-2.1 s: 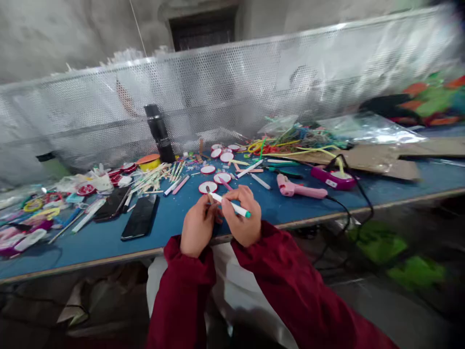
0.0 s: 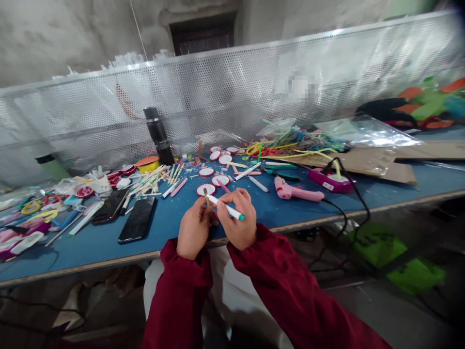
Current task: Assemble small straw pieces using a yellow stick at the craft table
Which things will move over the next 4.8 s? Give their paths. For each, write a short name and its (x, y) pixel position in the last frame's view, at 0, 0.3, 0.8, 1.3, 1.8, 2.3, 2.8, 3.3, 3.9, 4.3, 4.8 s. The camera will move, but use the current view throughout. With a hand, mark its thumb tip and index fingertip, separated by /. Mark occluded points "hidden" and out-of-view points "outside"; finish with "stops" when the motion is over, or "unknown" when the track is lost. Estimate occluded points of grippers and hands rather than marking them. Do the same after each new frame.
white marker with green end: (226, 207) (227, 208) (227, 208) (228, 203) (225, 210) (225, 210) (224, 209) (227, 209) (235, 203) (252, 193) (250, 195)
right hand: (222, 201)/(221, 208) (222, 201)/(221, 207) (221, 201)/(220, 207) (221, 201)/(220, 202) (220, 204)/(220, 206) (220, 204)/(220, 209) (220, 204)/(221, 209) (221, 204)/(222, 210) (226, 198)/(223, 203) (242, 201)/(246, 192) (262, 184)/(264, 187)

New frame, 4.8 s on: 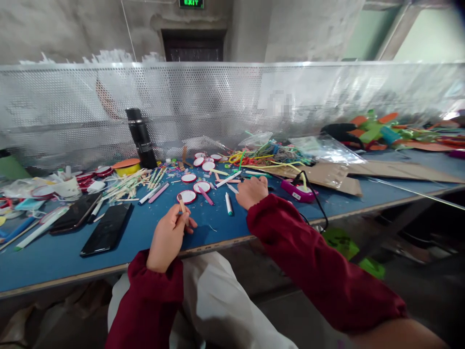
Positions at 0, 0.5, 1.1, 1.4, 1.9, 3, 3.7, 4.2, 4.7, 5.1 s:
white marker with gray end: (235, 190) (210, 202) (215, 205) (204, 220) (203, 219) stops
right hand: (240, 191)/(243, 194) (213, 201)/(208, 199) (211, 199)/(206, 193) (193, 211)/(194, 215) stops

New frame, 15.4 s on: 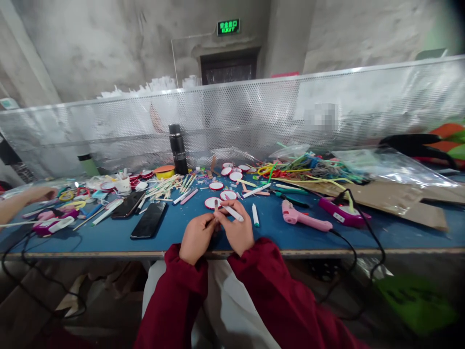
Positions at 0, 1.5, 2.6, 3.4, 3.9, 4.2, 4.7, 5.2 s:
white marker with gray end: (231, 211) (234, 211) (235, 218) stops
right hand: (216, 212)/(221, 207) (215, 210)/(224, 204) (225, 213)/(225, 212) (223, 214)/(224, 220) stops

